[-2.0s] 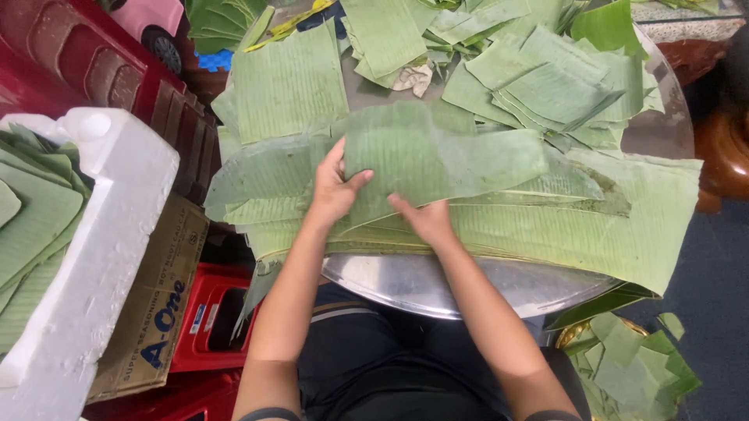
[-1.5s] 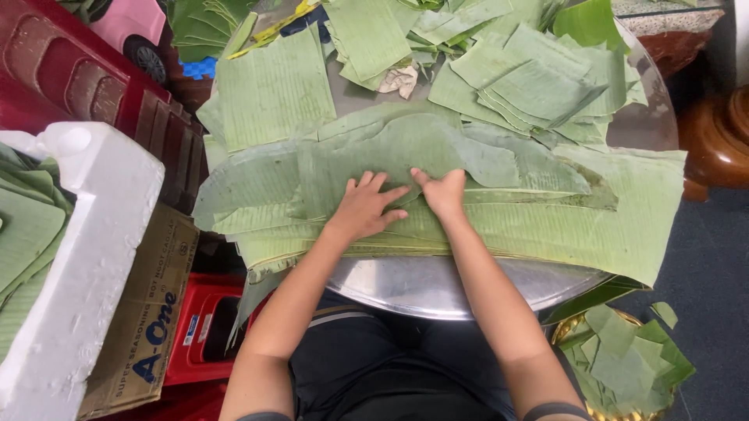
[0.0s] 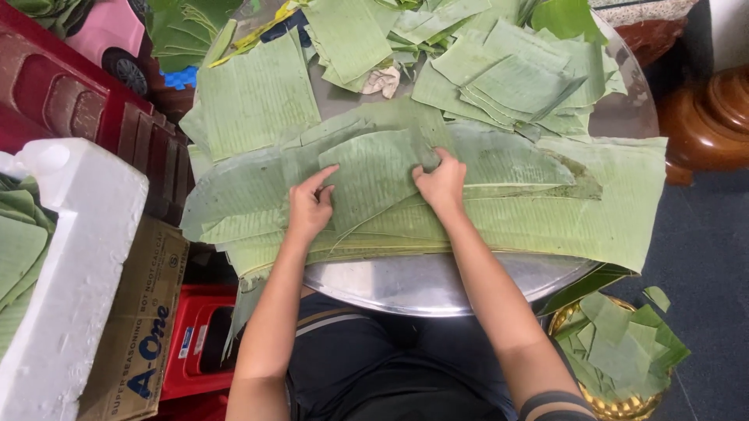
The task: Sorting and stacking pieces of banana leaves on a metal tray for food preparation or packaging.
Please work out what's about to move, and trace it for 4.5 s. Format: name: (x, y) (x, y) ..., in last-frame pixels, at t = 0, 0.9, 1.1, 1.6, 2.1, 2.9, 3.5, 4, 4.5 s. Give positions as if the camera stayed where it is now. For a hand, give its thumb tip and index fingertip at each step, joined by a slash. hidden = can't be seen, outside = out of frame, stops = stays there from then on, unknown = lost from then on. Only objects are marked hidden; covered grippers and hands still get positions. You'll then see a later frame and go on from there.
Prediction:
gray-green banana leaf section: (372, 175) (356, 174) (349, 175) (345, 167) (350, 174) (336, 180) (401, 97) (545, 59) (545, 59)
large pale green banana leaf sheet: (404, 120) (404, 120) (404, 120) (404, 120) (404, 120) (404, 120) (404, 120) (382, 143) (430, 171)
narrow banana leaf strip: hidden hidden hidden hidden hidden hidden (299, 162) (299, 162) (332, 174)
left hand: (330, 190)/(338, 168) (338, 193)/(334, 183) (339, 190)/(326, 176) (402, 199)/(411, 175) (401, 214)/(411, 176) (309, 185)/(288, 169) (308, 195)/(292, 175) (347, 205)/(342, 190) (351, 216)/(342, 197)
right hand: (422, 168)/(429, 154) (419, 55)/(461, 34) (354, 211)/(356, 182) (331, 247)/(338, 250) (576, 227)/(530, 214) (346, 163)/(370, 135) (423, 95)/(437, 89) (447, 148)/(464, 134) (483, 217)/(481, 207)

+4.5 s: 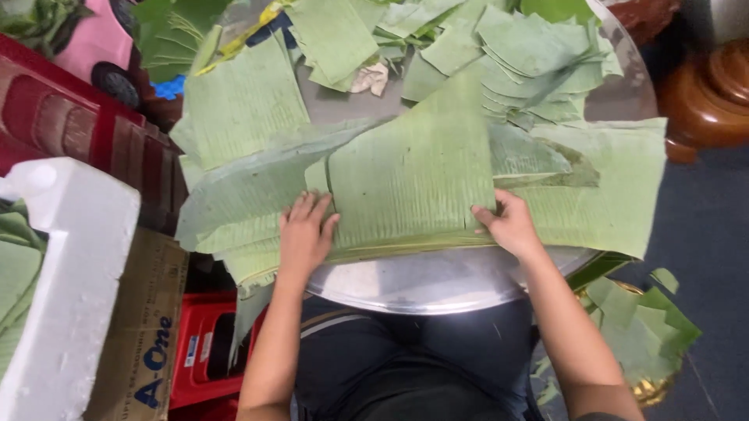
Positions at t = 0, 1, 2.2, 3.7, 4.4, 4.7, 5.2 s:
large pale green banana leaf sheet: (412, 170) (457, 174) (512, 147) (552, 173) (542, 159) stops
light green rectangular leaf piece: (332, 37) (332, 37) (332, 37) (332, 37) (332, 37) (328, 22) outside
narrow banana leaf strip: (317, 178) (303, 213) hidden hidden hidden hidden hidden
left hand: (340, 218)/(330, 200) (287, 201)/(276, 192) (422, 193)/(421, 160) (358, 232)/(378, 212) (358, 76)/(360, 46) (348, 73)/(344, 60) (346, 16)/outside
right hand: (474, 211)/(472, 201) (471, 227)/(476, 225) (542, 201)/(561, 227) (573, 211)/(577, 232) (548, 198)/(545, 212) (546, 198)/(534, 217) (547, 202)/(538, 217)

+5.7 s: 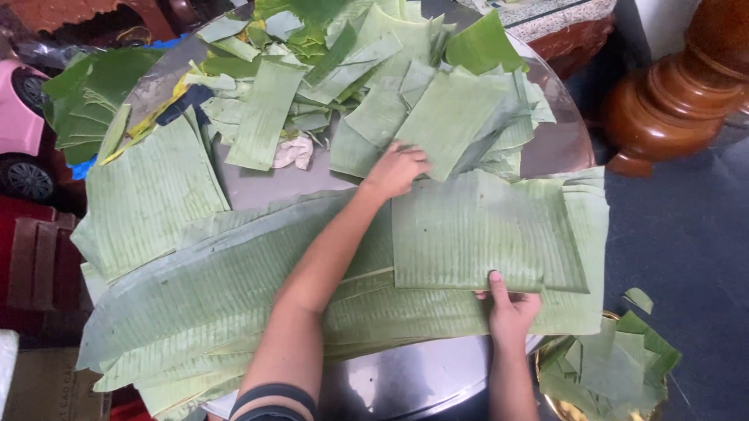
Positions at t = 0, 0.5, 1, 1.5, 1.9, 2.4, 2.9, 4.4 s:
large pale green banana leaf sheet: (483, 234) (493, 227) (371, 276) (348, 283) (243, 224) (137, 213) stops
dark green banana leaf end piece: hidden hidden hidden hidden hidden (161, 314) (155, 314) (253, 303)
long dark green banana leaf section: (337, 238) (337, 238) (337, 238) (337, 238) (337, 238) (337, 238) (359, 245) (422, 155)
left hand: (407, 180)/(426, 171) (377, 242)/(373, 217) (294, 353)/(270, 322) (268, 368)/(248, 345) (167, 330)/(122, 313) (214, 314)/(201, 287) (219, 310)/(223, 298) (252, 341)/(250, 320)
right hand: (493, 273)/(484, 293) (498, 275)/(513, 267) (391, 364)/(395, 347) (387, 371)/(396, 355) (302, 284)/(321, 257) (324, 291)/(315, 271) (315, 307)/(320, 302) (435, 264)/(462, 268)

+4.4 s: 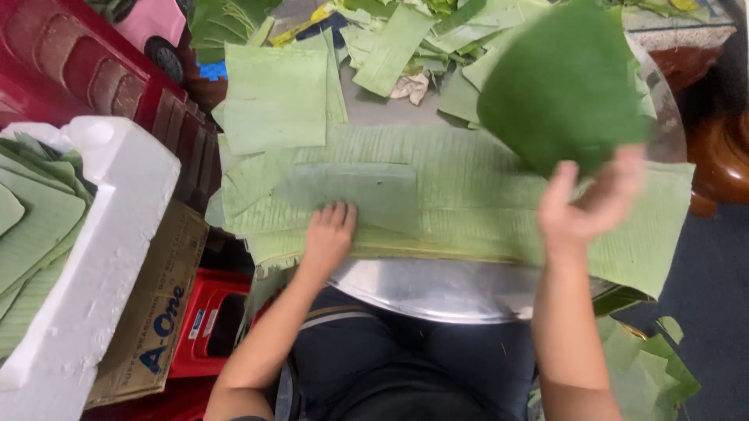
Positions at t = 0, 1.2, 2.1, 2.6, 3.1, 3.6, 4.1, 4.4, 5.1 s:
dark green banana leaf end piece: (353, 196) (371, 229) (402, 215) (415, 225) (445, 216) (577, 95) (569, 80) (562, 100) (562, 101)
long dark green banana leaf section: (559, 88) (505, 174) (505, 174) (505, 174) (505, 174) (505, 174) (505, 174) (505, 174) (516, 180)
small gray-green leaf scrap: hidden hidden hidden (355, 199) (342, 166) (335, 151) (329, 145) (404, 26) (464, 19)
left hand: (348, 224)/(352, 206) (344, 244)/(317, 221) (354, 216)/(339, 192) (368, 213)/(365, 201) (345, 180)/(342, 171) (335, 157)/(332, 154) (328, 157)/(325, 152) (410, 51)/(399, 53) (411, 167)/(412, 139)
right hand: (563, 163)/(604, 152) (432, 251)/(431, 244) (449, 250)/(451, 245) (455, 261)/(456, 257) (497, 251)/(505, 250) (617, 128)/(621, 126) (599, 100)/(618, 93) (605, 123)/(627, 115) (443, 258)/(443, 244)

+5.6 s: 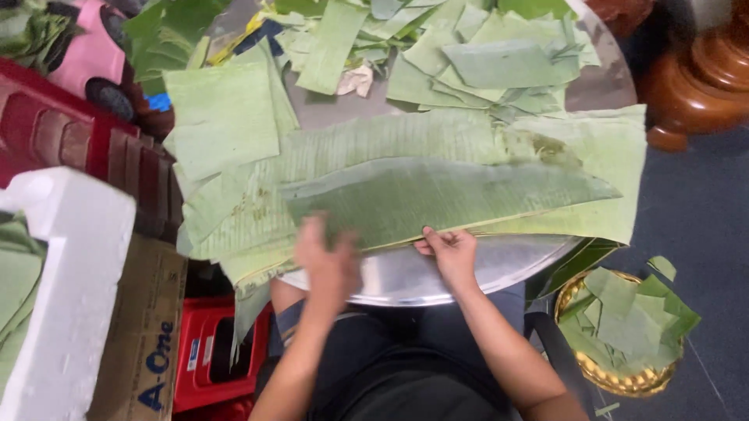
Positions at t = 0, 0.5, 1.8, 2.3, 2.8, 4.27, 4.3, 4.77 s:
long dark green banana leaf section: (433, 199) (423, 207) (466, 245) (421, 177) (406, 185) (396, 208) (394, 208) (361, 200)
left hand: (346, 244)/(331, 220) (392, 268)/(382, 232) (350, 208)/(356, 188) (349, 209)/(310, 169) (409, 254)/(416, 213) (369, 210)/(333, 168) (363, 210)/(333, 171) (403, 210)/(408, 201)
right hand: (424, 230)/(426, 236) (417, 242)/(418, 245) (476, 288)/(466, 300) (425, 217)/(434, 208) (429, 213)/(437, 196) (407, 241)/(418, 243) (416, 228)/(423, 234) (412, 191)/(422, 192)

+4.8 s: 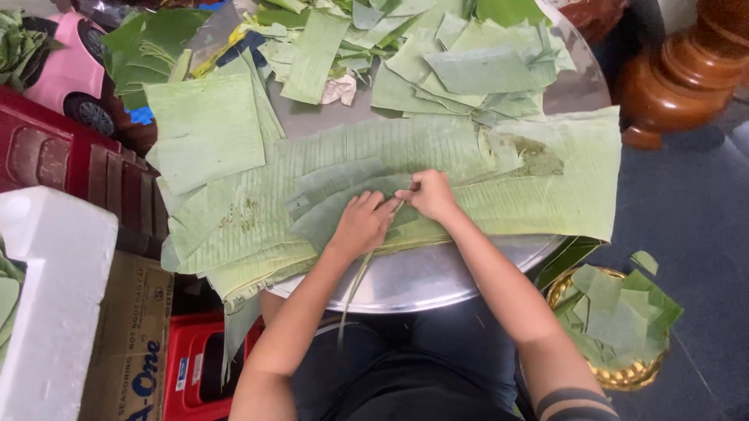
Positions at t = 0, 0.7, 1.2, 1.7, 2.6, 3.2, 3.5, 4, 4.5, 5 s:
light green rectangular leaf piece: hidden hidden hidden hidden hidden hidden (481, 82) (427, 36) (463, 58) (451, 85)
long dark green banana leaf section: (349, 205) (348, 204) (350, 202) (349, 202) (345, 208) (493, 55) (498, 65) (498, 65) (498, 65) (520, 40)
left hand: (391, 213)/(396, 204) (390, 218)/(397, 194) (364, 201)/(351, 168) (332, 222)/(294, 200) (319, 245)/(280, 220) (337, 238)/(336, 231) (354, 229)/(353, 221) (348, 231)/(350, 225) (413, 120)/(414, 117) (419, 89)/(389, 84)
right hand: (400, 195)/(409, 195) (436, 260)/(434, 250) unknown

